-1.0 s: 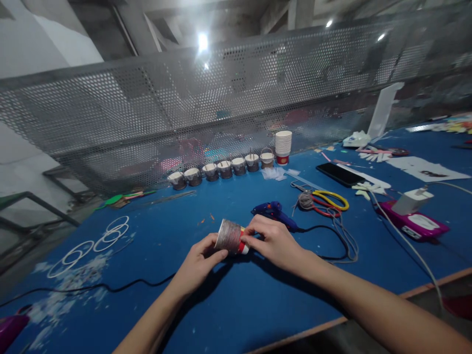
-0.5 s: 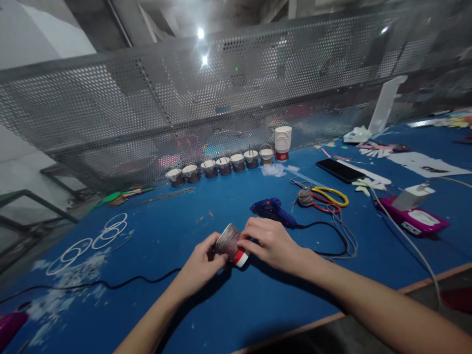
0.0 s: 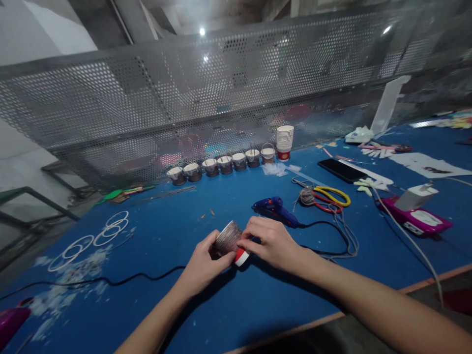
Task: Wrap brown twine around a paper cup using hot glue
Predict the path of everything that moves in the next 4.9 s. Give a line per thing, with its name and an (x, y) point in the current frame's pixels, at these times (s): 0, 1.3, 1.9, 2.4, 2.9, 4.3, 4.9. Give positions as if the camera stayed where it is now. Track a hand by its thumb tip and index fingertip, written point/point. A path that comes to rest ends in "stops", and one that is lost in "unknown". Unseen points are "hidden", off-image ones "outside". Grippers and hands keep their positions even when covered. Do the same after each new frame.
twine-wrapped paper cup: (232, 243) (225, 244) (225, 231) (221, 235) (210, 225) (212, 231) (213, 231)
blue hot glue gun: (274, 207) (274, 207) (274, 207) (270, 206) (258, 214) (250, 244) (252, 243)
brown twine strand: (239, 245) (234, 245) (231, 234) stops
left hand: (236, 252)/(227, 252) (229, 248)/(224, 248) (223, 234)/(224, 234) (223, 247)/(220, 240) (212, 233)/(210, 229) (214, 239)/(212, 237) (213, 241)/(213, 236)
right hand: (237, 241)/(244, 244) (238, 239)/(242, 245) (276, 201)/(273, 201) (269, 214)/(271, 214) (250, 221)/(255, 223) (245, 251)/(254, 257) (246, 249)/(258, 255)

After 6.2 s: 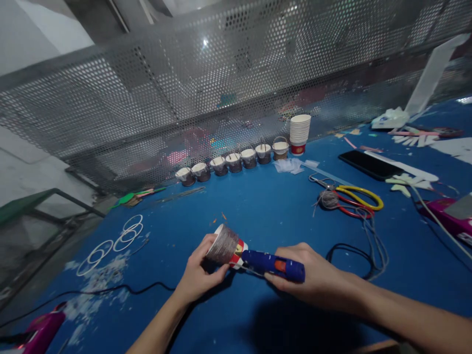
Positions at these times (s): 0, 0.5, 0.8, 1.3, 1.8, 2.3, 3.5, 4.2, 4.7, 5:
twine-wrapped paper cup: (227, 247) (227, 249) (227, 246) (227, 248) (227, 248) (223, 245) (229, 259) (232, 260) (232, 262) (232, 264)
blue hot glue gun: (274, 265) (276, 253) (273, 266) (277, 253) (280, 214) (283, 224) stops
brown twine strand: (253, 273) (253, 273) (253, 273) (253, 273) (253, 273) (253, 273) (241, 267) (244, 265) stops
left hand: (227, 260)/(228, 252) (227, 262)/(228, 256) (228, 261)/(229, 254) (226, 263)/(227, 252) (225, 262)/(226, 246) (224, 258)/(224, 245) (232, 269)/(233, 261) (230, 271)/(231, 263) (228, 273)/(228, 259) (227, 270)/(228, 267)
right hand: (269, 273)/(284, 279) (271, 266)/(289, 274) (268, 276)/(284, 285) (270, 266)/(287, 272) (271, 217)/(278, 223) (261, 250)/(259, 242) (245, 259)/(247, 267) (246, 255)/(249, 264) (247, 256)/(248, 264) (246, 260)/(249, 265)

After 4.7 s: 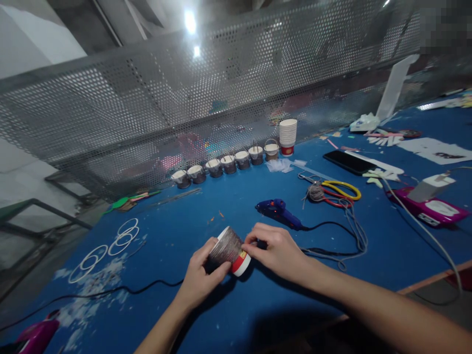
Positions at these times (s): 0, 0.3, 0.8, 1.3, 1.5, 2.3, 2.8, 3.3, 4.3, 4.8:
twine-wrapped paper cup: (231, 251) (232, 253) (231, 256) (236, 248) (234, 248) (236, 246) (235, 247) (229, 241) (223, 235) (223, 235)
blue hot glue gun: (277, 209) (277, 209) (277, 209) (277, 209) (277, 209) (277, 209) (277, 209) (277, 209) (267, 205) (274, 202)
brown twine strand: (243, 247) (244, 248) (243, 250) (244, 247) (245, 248) (243, 250) (245, 248) (243, 266) (248, 254) (248, 254)
left hand: (227, 261)/(227, 249) (227, 258)/(227, 257) (221, 259)/(227, 253) (223, 250)/(226, 234) (226, 250)/(226, 234) (232, 256)/(230, 238) (229, 258)/(226, 240) (226, 254)/(221, 239) (222, 246)/(217, 237) (222, 245)/(217, 237)
right hand: (245, 244)/(246, 251) (244, 248)/(247, 252) (240, 250)/(238, 247) (245, 246)/(245, 243) (246, 249)/(245, 244) (245, 248)/(245, 256) (246, 247)/(247, 253) (242, 284)/(244, 280) (272, 204)/(272, 214) (270, 211)/(274, 210)

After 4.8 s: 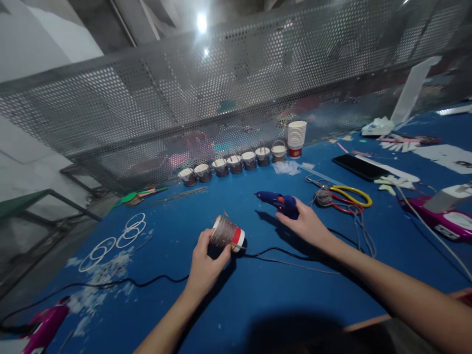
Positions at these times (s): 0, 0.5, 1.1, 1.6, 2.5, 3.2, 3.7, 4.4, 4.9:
blue hot glue gun: (280, 204) (268, 244) (266, 249) (267, 252) (268, 253) (276, 233) (279, 205) (281, 210) (281, 210)
brown twine strand: (277, 262) (277, 262) (277, 262) (277, 262) (277, 262) (277, 262) (277, 262) (277, 262) (241, 246)
right hand: (276, 213)/(280, 212) (263, 254)/(271, 254) (264, 256)/(272, 259) (266, 257)/(274, 261) (266, 258)/(276, 263) (271, 241)/(278, 250) (275, 209)/(277, 215) (244, 248)/(239, 229) (242, 248)/(241, 247)

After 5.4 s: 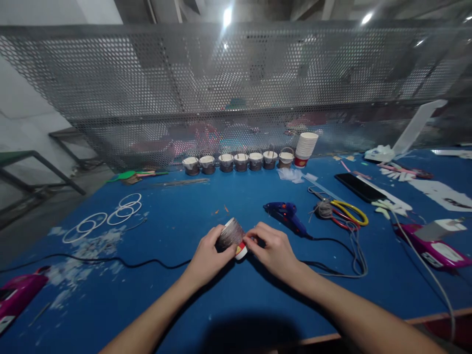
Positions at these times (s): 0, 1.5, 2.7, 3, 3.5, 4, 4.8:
left hand: (234, 244)/(231, 244) (235, 243)/(229, 245) (231, 242)/(232, 236) (232, 244)/(234, 236) (234, 247)/(233, 235) (237, 246)/(231, 241) (238, 247)/(231, 245)
right hand: (247, 236)/(245, 243) (248, 236)/(248, 243) (243, 248)/(241, 232) (245, 248)/(244, 232) (249, 240)/(245, 240) (247, 241)/(247, 246) (249, 241)/(249, 247)

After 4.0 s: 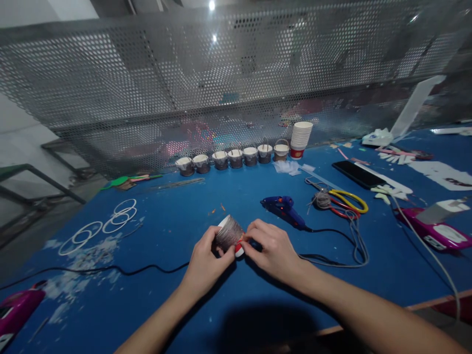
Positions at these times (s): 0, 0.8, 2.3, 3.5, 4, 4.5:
brown twine strand: (243, 241) (242, 243) (247, 234) (249, 244) (222, 254) (230, 256)
left hand: (233, 246)/(228, 241) (234, 247)/(227, 246) (232, 239)/(228, 235) (224, 235)/(224, 228) (225, 251)/(230, 231) (235, 250)/(230, 236)
right hand: (244, 240)/(244, 244) (245, 240)/(245, 245) (250, 232)/(248, 239) (265, 242)/(257, 237) (220, 263)/(213, 255) (235, 266)/(224, 272)

